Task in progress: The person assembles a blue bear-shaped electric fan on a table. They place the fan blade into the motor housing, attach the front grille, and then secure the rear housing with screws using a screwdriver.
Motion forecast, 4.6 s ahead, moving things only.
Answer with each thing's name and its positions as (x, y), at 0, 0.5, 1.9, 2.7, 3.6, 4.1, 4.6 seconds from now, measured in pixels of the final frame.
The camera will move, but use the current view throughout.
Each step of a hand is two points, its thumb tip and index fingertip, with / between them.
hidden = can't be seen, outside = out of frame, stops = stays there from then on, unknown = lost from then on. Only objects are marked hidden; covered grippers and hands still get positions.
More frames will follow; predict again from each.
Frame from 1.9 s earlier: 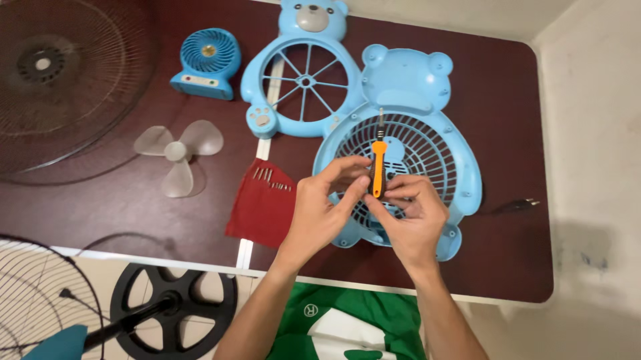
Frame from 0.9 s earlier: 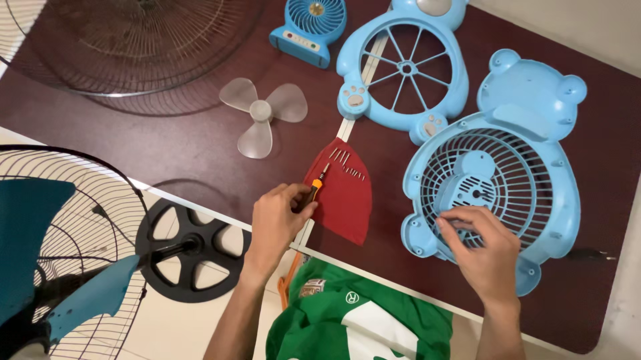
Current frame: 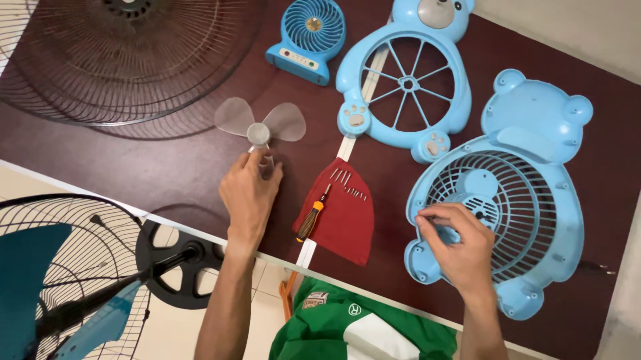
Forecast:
translucent three-blade fan propeller: (258, 134) (283, 128) (507, 234) (501, 229) (492, 226) (486, 226) (481, 227)
left hand: (279, 165)/(268, 153) (282, 168)/(282, 169) (512, 238)/(509, 214) (512, 225)/(509, 202) (505, 226)/(476, 218) (492, 226)/(485, 211) (485, 227)/(477, 212)
right hand: (419, 218)/(424, 209) (436, 225)/(444, 215) (528, 250)/(533, 231) (518, 246)/(520, 228) (506, 229)/(501, 223) (498, 232)/(500, 222) (497, 232)/(500, 221)

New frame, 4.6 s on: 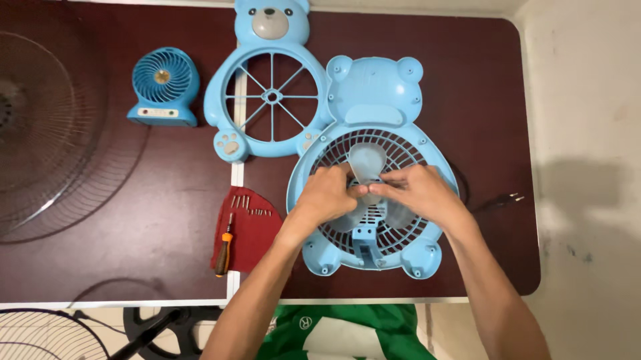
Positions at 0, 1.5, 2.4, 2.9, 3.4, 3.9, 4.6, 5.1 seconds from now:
translucent three-blade fan propeller: (368, 190) (373, 207) (369, 200) (373, 193) stops
blue bear-shaped rear motor housing: (370, 183) (370, 183) (370, 183) (370, 183) (371, 189) (372, 186) (375, 172) (376, 168)
left hand: (364, 190)/(357, 179) (365, 241)/(356, 203) (367, 224)/(356, 194) (330, 213)/(335, 195) (307, 193)/(303, 169) (309, 193)/(301, 169) (306, 173)/(300, 151) (308, 171)/(296, 150)
right hand: (372, 191)/(381, 177) (385, 236)/(393, 206) (372, 217)/(381, 191) (383, 234)/(391, 231) (383, 210)/(375, 178) (412, 203)/(417, 196) (444, 176)/(452, 154) (438, 168)/(448, 146)

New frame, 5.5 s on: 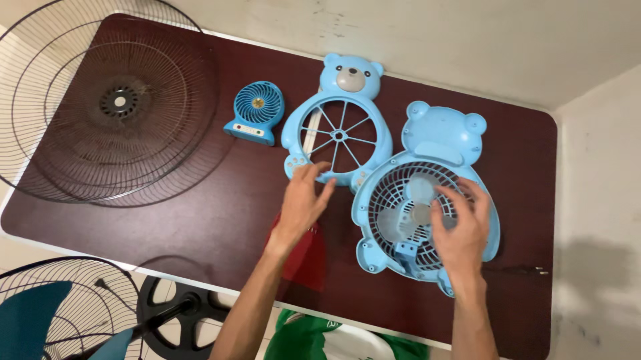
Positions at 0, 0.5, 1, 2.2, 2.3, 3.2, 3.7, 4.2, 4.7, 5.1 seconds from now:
blue bear-face front grille: (339, 135) (335, 136) (335, 131) (369, 159) (389, 173) (425, 222) stops
left hand: (333, 180)/(328, 163) (303, 185)/(290, 151) (301, 173)/(286, 141) (342, 246)/(311, 207) (360, 258)/(333, 217) (397, 293)/(382, 254) (397, 291)/(382, 252) (391, 291)/(383, 253) stops
right hand: (432, 203)/(437, 189) (364, 194)/(361, 183) (360, 192)/(357, 182) (407, 252)/(444, 216) (422, 267)/(462, 232) (455, 313)/(496, 287) (453, 311)/(493, 285) stops

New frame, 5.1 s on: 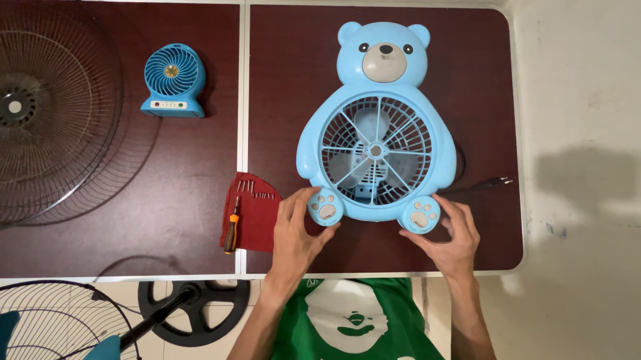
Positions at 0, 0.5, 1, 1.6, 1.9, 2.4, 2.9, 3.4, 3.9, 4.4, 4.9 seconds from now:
left hand: (336, 224)/(316, 189) (340, 227)/(318, 189) (321, 204)/(322, 195) (331, 210)/(327, 195) (313, 200)/(329, 199) (312, 200)/(329, 196) (311, 198)/(328, 197) (313, 199)/(327, 195) (340, 226)/(325, 191) (350, 226)/(324, 190) (347, 225)/(324, 191)
right hand: (404, 229)/(435, 195) (406, 235)/(437, 198) (434, 209)/(437, 192) (426, 212)/(434, 192) (440, 207)/(433, 193) (440, 209)/(434, 191) (441, 206)/(432, 194) (440, 208)/(429, 197) (408, 219)/(426, 194) (406, 222)/(426, 192) (413, 218)/(427, 192)

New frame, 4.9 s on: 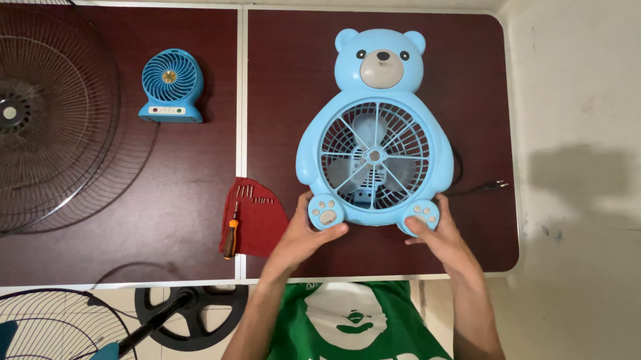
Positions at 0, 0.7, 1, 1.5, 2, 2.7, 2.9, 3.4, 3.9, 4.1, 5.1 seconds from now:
translucent three-blade fan propeller: (373, 157) (369, 155) (368, 159) (371, 158) (378, 155) (368, 162) (367, 163) (360, 161) (362, 158) (360, 161) (361, 168)
blue bear-face front grille: (375, 155) (372, 154) (375, 159) (386, 158) (393, 151) (377, 160) (375, 161) (362, 163) (364, 160) (361, 163) (362, 170)
blue bear-shaped rear motor housing: (373, 157) (369, 155) (368, 159) (372, 156) (378, 153) (368, 161) (367, 162) (360, 161) (362, 156) (360, 159) (361, 167)
left hand: (344, 227)/(321, 193) (304, 144)/(305, 133) (312, 151)/(307, 139) (316, 166)/(311, 138) (330, 186)/(315, 138) (321, 153)/(315, 139) (318, 157)/(313, 146) (327, 93)/(319, 98) (329, 52)/(321, 63) (339, 47)/(339, 58) (332, 41)/(335, 52)
right hand: (409, 219)/(422, 192) (431, 149)/(430, 137) (430, 154)/(429, 139) (439, 153)/(431, 142) (443, 145)/(434, 136) (434, 151)/(434, 136) (432, 152)/(432, 136) (419, 149)/(425, 134) (411, 55)/(404, 57) (400, 44)/(391, 59) (392, 45)/(387, 54)

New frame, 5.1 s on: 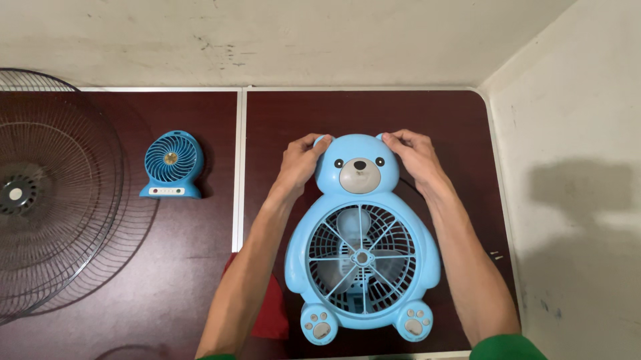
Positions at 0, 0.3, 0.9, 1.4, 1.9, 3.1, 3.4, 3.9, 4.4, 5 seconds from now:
translucent three-blade fan propeller: (360, 256) (360, 255) (360, 257) (360, 251) (362, 246) (361, 252) (361, 251) (362, 257) (360, 256) (363, 235)
blue bear-face front grille: (362, 258) (362, 257) (362, 258) (362, 253) (363, 247) (363, 252) (362, 252) (364, 256) (362, 255) (365, 232)
blue bear-shaped rear motor housing: (360, 254) (360, 253) (360, 255) (360, 249) (362, 244) (361, 250) (361, 250) (362, 256) (360, 255) (363, 234)
left hand: (328, 137)/(332, 142) (338, 132)/(341, 137) (359, 135)/(357, 133) (357, 133)/(351, 131) (342, 175)/(332, 170) (326, 212)/(319, 202) (320, 216)/(310, 199) (308, 233)/(299, 220) (291, 261)/(292, 253) (295, 249)/(296, 236)
right hand: (385, 137)/(382, 143) (382, 132)/(376, 137) (371, 131)/(368, 138) (368, 131)/(364, 132) (378, 174)/(385, 157) (405, 212)/(400, 206) (409, 216)/(407, 202) (421, 229)/(420, 220) (434, 250)/(423, 248) (441, 238)/(427, 231)

